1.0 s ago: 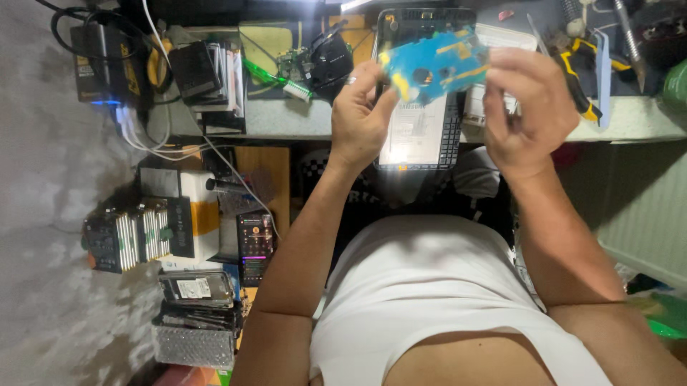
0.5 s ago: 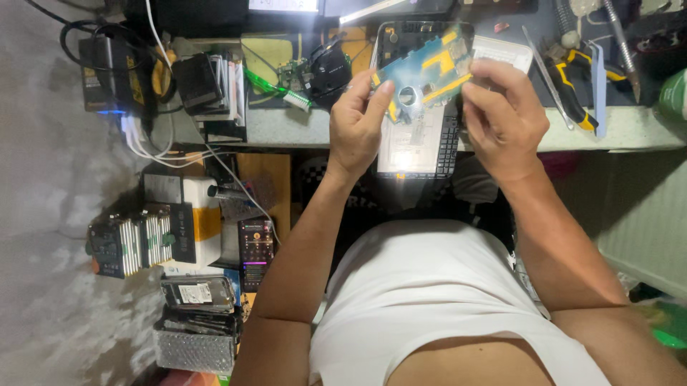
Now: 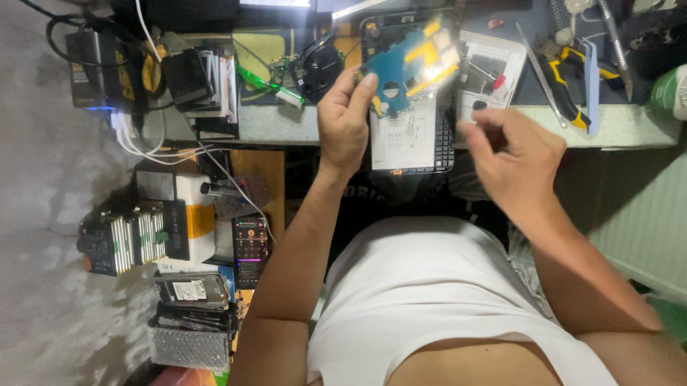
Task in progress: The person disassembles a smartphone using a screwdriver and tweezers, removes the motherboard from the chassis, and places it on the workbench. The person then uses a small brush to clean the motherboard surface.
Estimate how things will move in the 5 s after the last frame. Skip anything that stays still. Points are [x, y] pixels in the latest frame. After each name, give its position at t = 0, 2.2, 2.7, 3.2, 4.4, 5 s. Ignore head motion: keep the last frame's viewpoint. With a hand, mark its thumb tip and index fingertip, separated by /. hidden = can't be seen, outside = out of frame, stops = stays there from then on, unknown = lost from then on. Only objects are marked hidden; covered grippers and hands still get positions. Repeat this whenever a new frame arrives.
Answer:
blue-green motherboard: [413, 69] [397, 69] [401, 67] [403, 73] [444, 69] [454, 68]
left hand: [369, 78]/[381, 65] [363, 85]/[367, 51] [362, 91]/[370, 54] [364, 93]/[366, 41] [394, 88]/[397, 58] [401, 73]/[408, 86]

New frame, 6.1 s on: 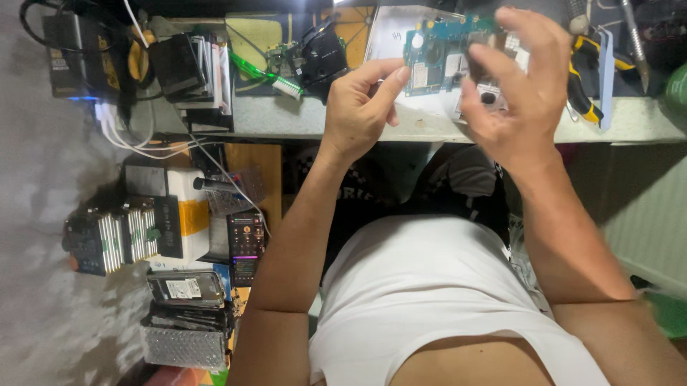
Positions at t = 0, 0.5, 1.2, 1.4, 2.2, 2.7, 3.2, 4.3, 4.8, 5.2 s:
blue-green motherboard: [456, 56] [442, 54] [438, 63] [440, 63] [401, 53] [401, 53] [403, 61] [413, 48] [410, 53] [405, 55]
thin metal pry tool: [558, 69] [558, 69] [558, 69] [558, 69] [558, 69] [558, 69] [550, 57] [590, 46] [511, 75] [495, 96]
silver metal shield plate: [470, 60] [445, 58] [447, 67] [448, 70] [412, 45] [407, 44] [410, 50] [420, 39] [417, 42] [410, 43]
left hand: [404, 74]/[413, 67] [405, 78]/[414, 72] [416, 90]/[420, 75] [415, 91]/[418, 72] [393, 74]/[379, 78] [395, 74]/[386, 66] [401, 76]/[391, 71] [408, 78]/[399, 46] [403, 80]/[383, 21] [398, 81]/[378, 20]
right hand: [471, 82]/[481, 56] [452, 79]/[453, 60] [455, 83]/[448, 65] [477, 66]/[477, 47] [506, 62]/[506, 62] [560, 84]/[558, 77] [556, 91]/[564, 82] [556, 66]/[571, 50] [486, 76]/[498, 73] [467, 90]/[477, 86]

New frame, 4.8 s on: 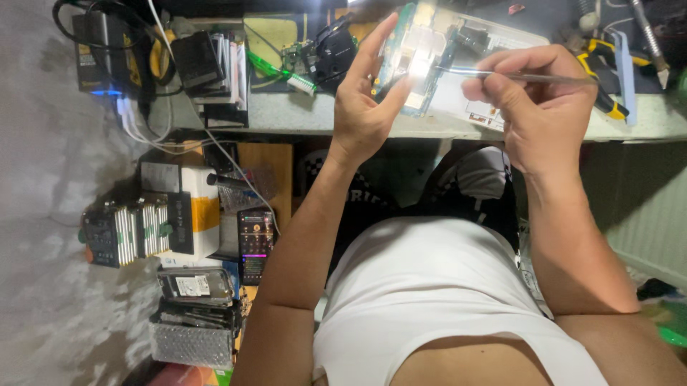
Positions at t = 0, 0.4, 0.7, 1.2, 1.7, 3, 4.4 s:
blue-green motherboard: [416, 56] [412, 58] [412, 60] [407, 61] [400, 62] [400, 59] [405, 66]
thin metal pry tool: [513, 75] [498, 96] [484, 106] [467, 118] [437, 134] [448, 130] [441, 133]
silver metal shield plate: [423, 45] [417, 47] [416, 45] [409, 49] [401, 48] [401, 46] [405, 51]
left hand: [409, 81]/[391, 26] [405, 83]/[386, 25] [408, 84]/[385, 26] [415, 89]/[377, 17] [404, 86]/[378, 21] [405, 84]/[375, 23] [397, 88]/[388, 23]
right hand: [490, 76]/[501, 74] [471, 90]/[480, 87] [462, 100]/[471, 101] [453, 112]/[452, 102] [428, 123]/[427, 117] [443, 126]/[432, 109] [437, 129]/[435, 124]

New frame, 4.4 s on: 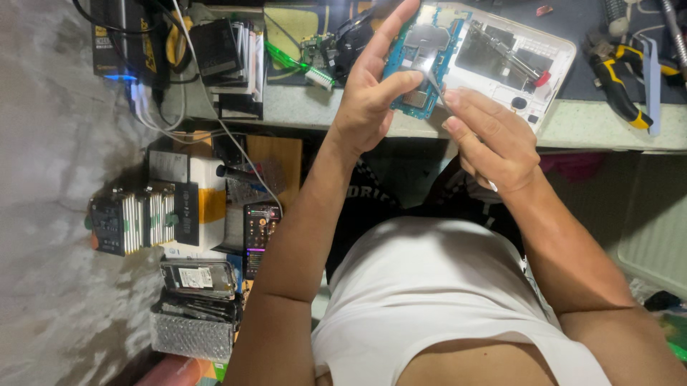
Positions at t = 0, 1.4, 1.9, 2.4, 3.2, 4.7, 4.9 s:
thin metal pry tool: [462, 130] [486, 120] [486, 126] [518, 88] [509, 110] [487, 119] [483, 121]
left hand: [417, 81]/[411, 13] [419, 83]/[418, 11] [427, 85]/[413, 8] [428, 89]/[418, 9] [435, 89]/[417, 18] [437, 86]/[420, 16] [433, 84]/[421, 15]
right hand: [456, 125]/[455, 120] [459, 103]/[468, 102] [472, 104]/[472, 96] [498, 88]/[503, 89] [484, 94]/[492, 86] [484, 111]/[472, 93] [478, 116]/[468, 98]

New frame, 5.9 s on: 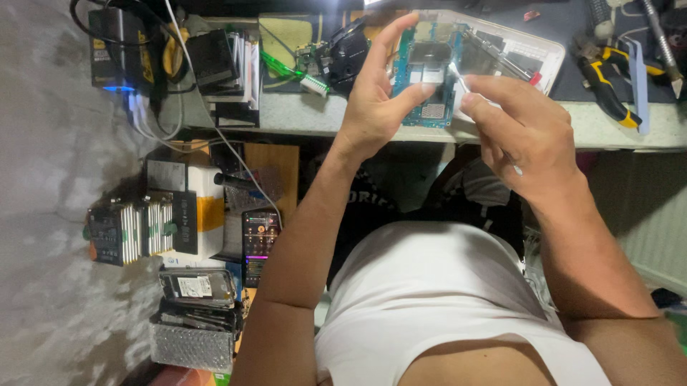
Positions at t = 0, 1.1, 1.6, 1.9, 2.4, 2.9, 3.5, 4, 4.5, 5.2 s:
blue-green motherboard: [428, 73] [424, 76] [421, 74] [422, 75] [422, 71] [424, 76] [429, 77] [430, 75] [434, 86] [430, 58]
thin metal pry tool: [484, 117] [498, 116] [476, 123] [480, 123] [483, 112] [470, 125] [467, 123] [469, 112] [471, 101] [473, 113]
silver metal shield plate: [429, 58] [427, 60] [424, 60] [423, 61] [424, 55] [427, 60] [430, 59] [439, 63] [435, 64] [450, 58]
left hand: [432, 89]/[414, 25] [419, 86]/[414, 25] [421, 87]/[413, 25] [422, 83]/[413, 23] [418, 81]/[412, 21] [421, 85]/[414, 24] [423, 77]/[421, 25] [433, 88]/[419, 21] [439, 94]/[429, 28] [429, 107]/[426, 41]
right hand: [486, 120]/[468, 99] [482, 102]/[479, 98] [472, 120]/[464, 101] [470, 113]/[465, 101] [469, 106]/[466, 93] [463, 113]/[459, 104] [454, 117]/[460, 109] [518, 81]/[505, 75] [467, 64]/[453, 64] [460, 72]/[473, 74]

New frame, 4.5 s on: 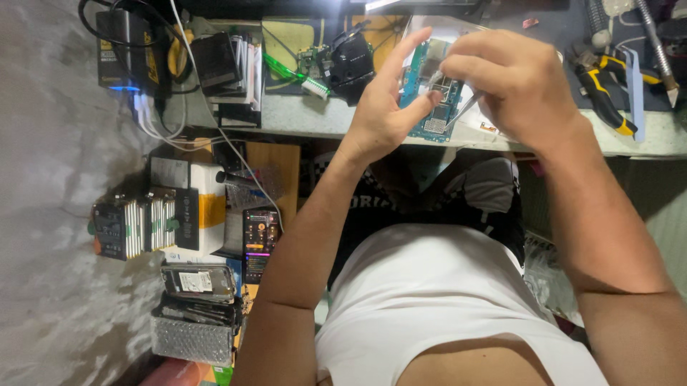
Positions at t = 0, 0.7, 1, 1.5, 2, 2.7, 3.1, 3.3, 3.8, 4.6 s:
blue-green motherboard: [434, 88] [430, 61] [428, 47] [428, 50] [433, 56] [430, 56] [421, 52] [421, 54] [416, 51] [422, 48]
thin metal pry tool: [470, 104] [472, 115] [459, 119] [489, 90] hidden hidden [512, 72] [578, 47] [643, 40] [584, 58]
silver metal shield plate: [435, 66] [450, 61] [447, 59] [451, 61] [460, 62] [457, 69] [474, 51] [535, 38] [616, 21] hidden
left hand: [438, 96]/[430, 30] [428, 109]/[427, 44] [426, 84]/[435, 76] [426, 76]/[434, 68] [428, 79]/[434, 73] [431, 80]/[438, 77] [423, 73]/[431, 78] [417, 70]/[426, 73] [409, 72]/[413, 34] [409, 72]/[405, 46]
right hand: [467, 67]/[452, 66] [460, 74]/[473, 77] [448, 87]/[459, 77] [460, 68]/[465, 74] [471, 66]/[469, 76] [457, 81]/[467, 86] [483, 53]/[480, 70] [551, 38]/[545, 56] [611, 42]/[620, 32] [582, 70]/[592, 62]

